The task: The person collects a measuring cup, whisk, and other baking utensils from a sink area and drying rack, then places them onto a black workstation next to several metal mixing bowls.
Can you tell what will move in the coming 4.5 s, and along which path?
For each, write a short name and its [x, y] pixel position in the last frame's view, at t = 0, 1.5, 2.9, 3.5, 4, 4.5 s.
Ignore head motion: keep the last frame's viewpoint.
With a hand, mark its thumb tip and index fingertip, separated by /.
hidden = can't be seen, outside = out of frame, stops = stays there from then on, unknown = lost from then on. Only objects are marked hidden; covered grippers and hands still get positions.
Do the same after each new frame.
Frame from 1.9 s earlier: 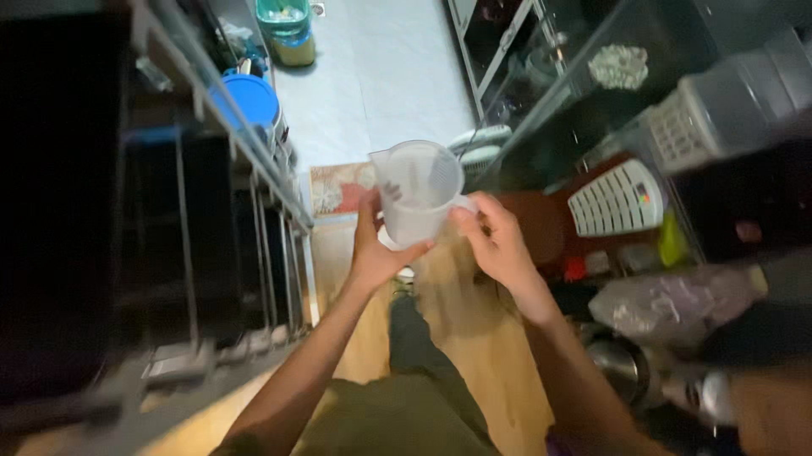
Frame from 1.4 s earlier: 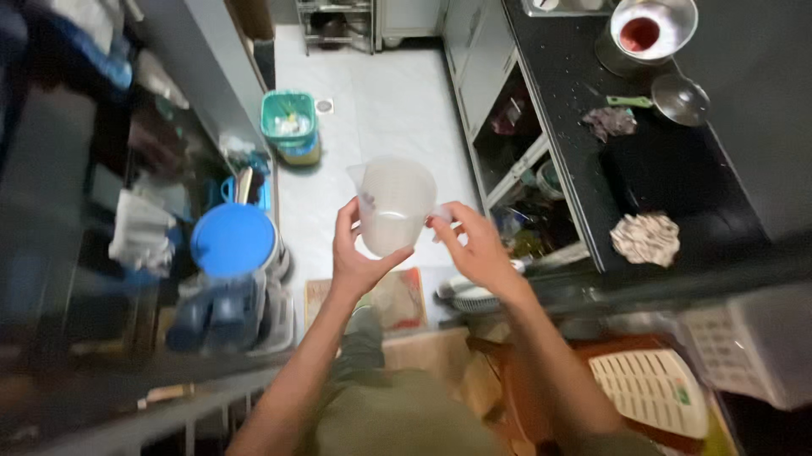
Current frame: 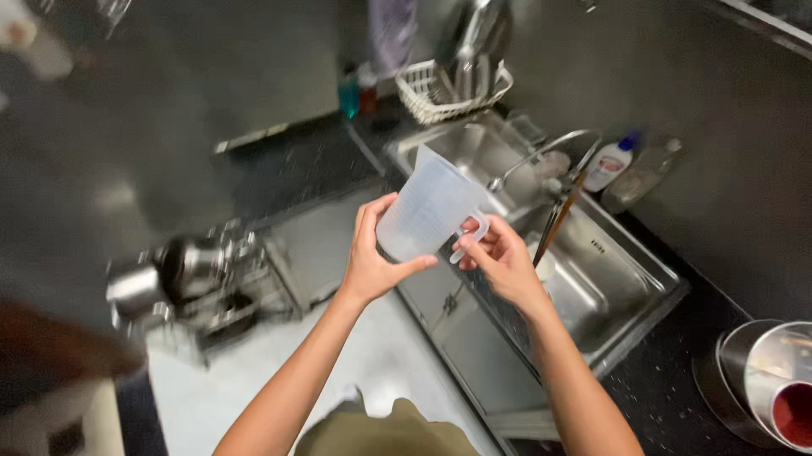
translucent plastic measuring cup: [429, 206] [517, 124] [502, 94] hidden hidden hidden
left hand: [435, 263]/[396, 198] [509, 154]/[492, 88] [494, 128]/[460, 85] [508, 27]/outside [325, 222]/[320, 223] [196, 283]/[202, 287]
right hand: [460, 240]/[464, 226] [521, 164]/[530, 149] [510, 148]/[553, 119] unknown

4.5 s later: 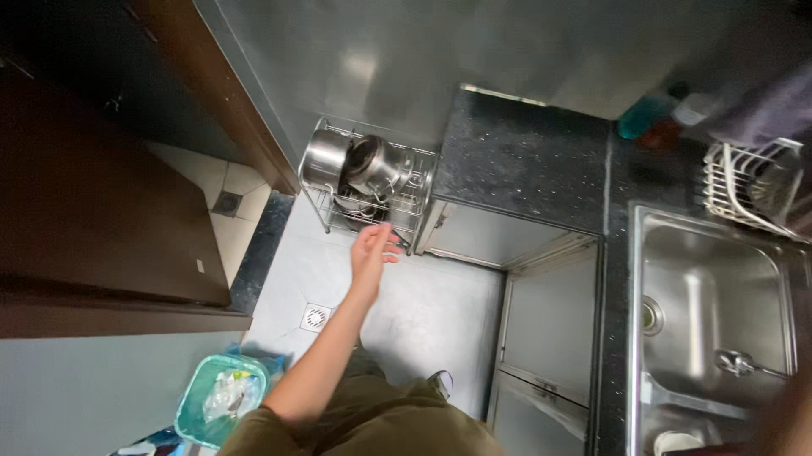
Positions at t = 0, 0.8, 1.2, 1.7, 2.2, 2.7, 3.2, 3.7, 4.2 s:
small two-handled steel pot: hidden hidden [346, 198] [349, 208] [340, 222] [337, 212] [516, 275] [716, 441] [699, 278]
left hand: [387, 226]/[387, 229] [328, 243]/[328, 244] [331, 257]/[332, 256] [330, 262]/[331, 262] [310, 266]/[311, 265] [292, 219]/[299, 229] [483, 225]/[468, 247] [670, 351]/[643, 356] [601, 231]/[590, 242]
right hand: [769, 179]/[756, 184] [364, 229]/[369, 226] [366, 216]/[374, 217] [360, 235]/[367, 238] [359, 257]/[362, 264] [406, 223]/[410, 238] [599, 287]/[581, 302] outside [717, 359]/[710, 355]

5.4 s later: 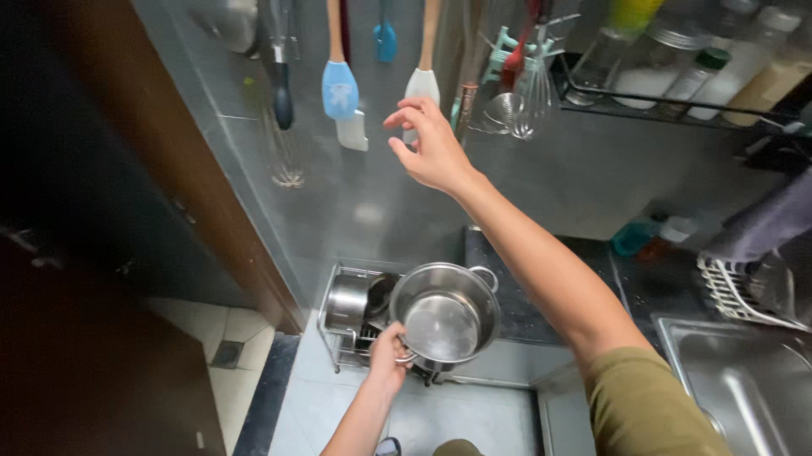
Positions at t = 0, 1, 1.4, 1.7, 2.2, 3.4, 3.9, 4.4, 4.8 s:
small two-handled steel pot: [444, 313] [513, 309] stops
black-handled whisk: [279, 63] [279, 63] [279, 63] [283, 70] hidden [519, 306] [539, 305] [594, 289] [594, 289]
white spatula with wooden handle and red logo: [424, 73] [424, 73] [424, 73] [424, 73] [424, 73] [424, 73] [406, 108] [492, 148] [535, 305]
left hand: [406, 327]/[402, 334] [434, 250]/[418, 255] [351, 131]/[336, 138] [292, 66]/[276, 75] [368, 113]/[368, 120] [397, 26]/[388, 27] [420, 38]/[406, 49] [513, 72]/[505, 77] [529, 314]/[525, 299]
right hand: [395, 138]/[388, 127] [531, 47]/[543, 42] [539, 55]/[567, 37] [547, 84]/[574, 60] [494, 189]/[501, 182] [525, 318]/[524, 302] [517, 300]/[522, 279] [536, 287]/[535, 282] [578, 304]/[570, 287]

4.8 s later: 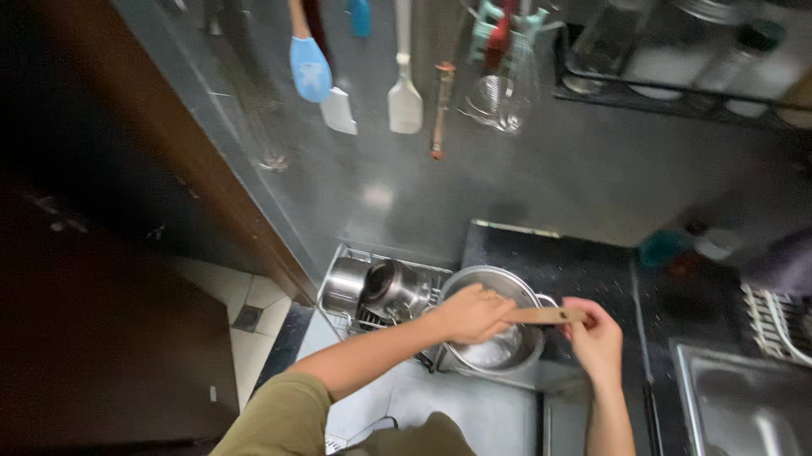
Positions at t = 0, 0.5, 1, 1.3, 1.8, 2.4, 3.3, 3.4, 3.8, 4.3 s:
white spatula with wooden handle and red logo: [520, 317] [505, 340] [504, 349] [496, 347] [533, 353] [535, 357] [492, 352] stops
blue spatula with wooden handle: [306, 48] [306, 48] [305, 93] [350, 157] [535, 334] [519, 341] [497, 336] stops
large steel whisk with orange tip: [445, 71] [445, 71] [445, 71] [445, 71] [445, 71] [445, 71] [499, 246] [504, 263] [525, 331] [535, 351]
left hand: [507, 327]/[505, 311] [414, 171]/[414, 169] outside/[287, 6] [373, 41]/[367, 70] [525, 342]/[525, 338] [498, 344]/[495, 338] unknown
right hand: [569, 321]/[562, 302] [619, 360]/[592, 345] [615, 368]/[598, 365] [602, 362]/[582, 361] [602, 358]/[595, 356] [598, 331]/[595, 331] [616, 352]/[630, 362] [611, 353]/[630, 365] [587, 359]/[577, 341] [567, 347]/[568, 352]

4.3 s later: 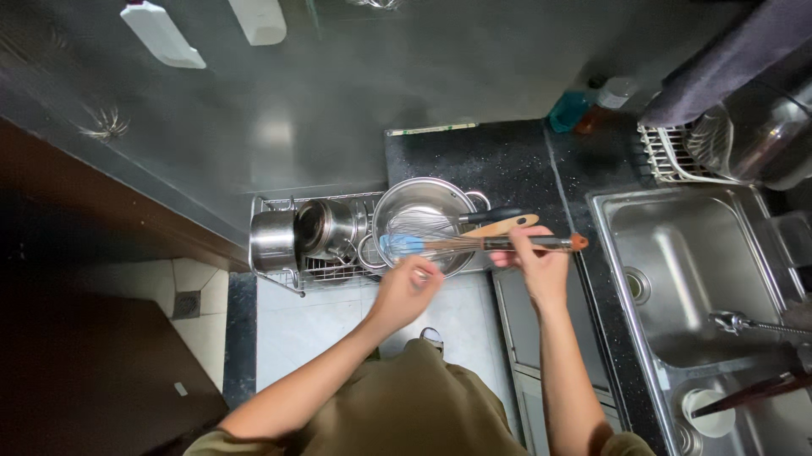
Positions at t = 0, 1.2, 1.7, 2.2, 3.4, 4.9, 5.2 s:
large steel whisk with orange tip: [482, 243] [462, 271] stops
steel mixer bowl with handle: [761, 129] [761, 129] outside outside outside [595, 166] [578, 169]
left hand: [442, 281]/[437, 271] [477, 273]/[473, 228] [527, 293]/[487, 229] [612, 268]/[616, 248] [534, 219]/[533, 221] [404, 253]/[397, 260] [410, 247]/[375, 252]
right hand: [510, 230]/[512, 234] [606, 270]/[600, 264] outside outside outside [536, 230]/[540, 234] [533, 263]/[532, 261]

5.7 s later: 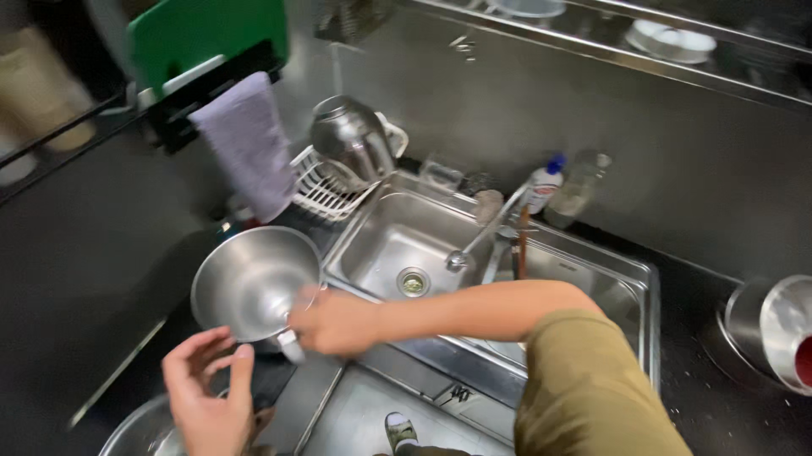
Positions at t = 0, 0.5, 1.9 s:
wire mixer whisk attachment: hidden outside [251, 302]
left hand: [241, 349]/[210, 338] [410, 237]/[400, 214] outside
right hand: [306, 332]/[313, 334] outside [268, 304]/[249, 298]

